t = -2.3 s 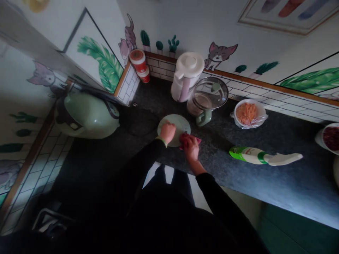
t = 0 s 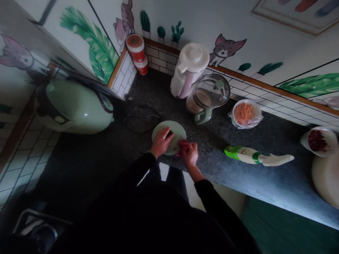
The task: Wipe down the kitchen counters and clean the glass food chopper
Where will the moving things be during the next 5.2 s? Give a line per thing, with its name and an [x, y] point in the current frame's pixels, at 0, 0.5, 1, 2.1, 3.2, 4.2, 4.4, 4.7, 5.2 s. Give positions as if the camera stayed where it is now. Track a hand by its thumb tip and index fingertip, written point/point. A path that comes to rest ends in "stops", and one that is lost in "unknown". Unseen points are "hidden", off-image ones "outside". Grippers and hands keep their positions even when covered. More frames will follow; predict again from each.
pink cleaning cloth: [183, 147] [182, 139] [183, 135] [177, 125] [181, 138] [180, 138] [172, 131] [173, 130] [177, 126]
left hand: [170, 140]/[175, 134] [170, 140]/[175, 135] [170, 140]/[175, 135] [170, 141]/[176, 136] [171, 148]/[170, 137] stops
right hand: [186, 146]/[184, 143] [183, 137]/[179, 135] [185, 133]/[181, 131] [180, 125]/[176, 123] [179, 137]/[174, 134] [179, 140]/[174, 136] [171, 135]/[167, 132] [172, 135]/[167, 131] [174, 130]/[170, 123]

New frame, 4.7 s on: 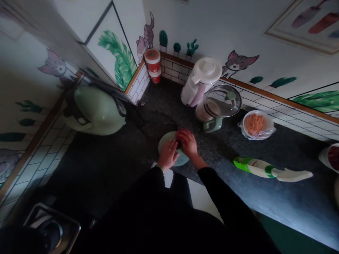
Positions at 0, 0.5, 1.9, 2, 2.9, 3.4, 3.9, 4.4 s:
pink cleaning cloth: [182, 136] [185, 133] [190, 148] [188, 156] [183, 147] [188, 143] [191, 128] [177, 149]
round pale green appliance base: [174, 148] [175, 148] [175, 147] [176, 146] [181, 136] stops
left hand: [178, 154]/[178, 142] [178, 153]/[178, 142] [178, 152]/[177, 140] [179, 152]/[178, 140] [178, 135]/[179, 129] stops
right hand: [181, 141]/[176, 137] [183, 137]/[179, 129] [182, 157]/[181, 147] [182, 164]/[180, 154] [175, 155]/[172, 146] [180, 147]/[179, 138] [186, 132]/[185, 124] [170, 156]/[165, 149]

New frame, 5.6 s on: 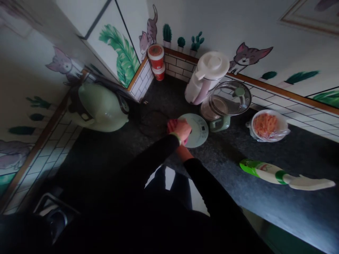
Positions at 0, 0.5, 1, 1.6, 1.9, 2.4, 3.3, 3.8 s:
pink cleaning cloth: hidden hidden [189, 146] [195, 142] [192, 143] [188, 147] [199, 145] [194, 146]

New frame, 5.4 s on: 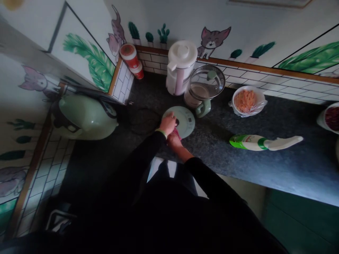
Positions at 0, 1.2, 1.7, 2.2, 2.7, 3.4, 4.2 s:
pink cleaning cloth: [175, 135] [180, 117] [187, 124] [179, 154] [187, 145] [164, 133] [183, 113]
left hand: [175, 123]/[175, 119] [175, 137]/[174, 122] [174, 137]/[175, 121] [175, 132]/[172, 121] [176, 141]/[177, 140] [164, 136]/[165, 128] [184, 115]/[189, 115]
right hand: [165, 138]/[161, 136] [179, 120]/[177, 112] [188, 128]/[187, 120] [184, 149]/[178, 147] [195, 143]/[190, 139] [181, 142]/[183, 134] [181, 135]/[186, 125]

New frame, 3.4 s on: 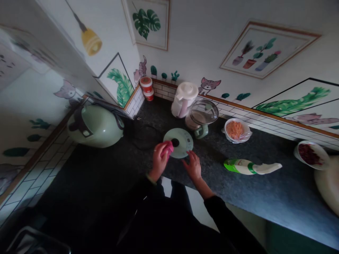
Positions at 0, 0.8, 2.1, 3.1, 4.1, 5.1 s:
pink cleaning cloth: [167, 148] [185, 133] [181, 166] [182, 140] [167, 132] [185, 132]
left hand: [167, 150]/[169, 144] [185, 135]/[190, 135] [180, 166]/[184, 163] [176, 146]/[176, 140] stops
right hand: [181, 159]/[184, 152] [182, 153]/[187, 144] [187, 154]/[187, 146] [181, 140]/[183, 139] [172, 138]/[168, 135] [185, 135]/[181, 129]

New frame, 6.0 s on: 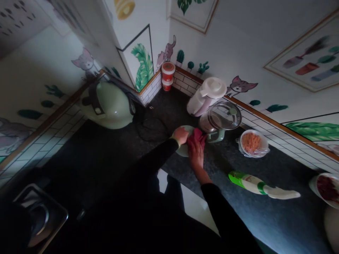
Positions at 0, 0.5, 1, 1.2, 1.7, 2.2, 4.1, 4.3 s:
pink cleaning cloth: [197, 139] [174, 141] [189, 153] [194, 144] [195, 141] [195, 145] [189, 154] [199, 151]
right hand: [190, 150]/[188, 141] [176, 133]/[178, 132] [185, 157]/[180, 152] [193, 154]/[190, 147] [188, 146]/[186, 139] [192, 155]/[188, 147] [183, 159]/[179, 155] [198, 160]/[194, 156]

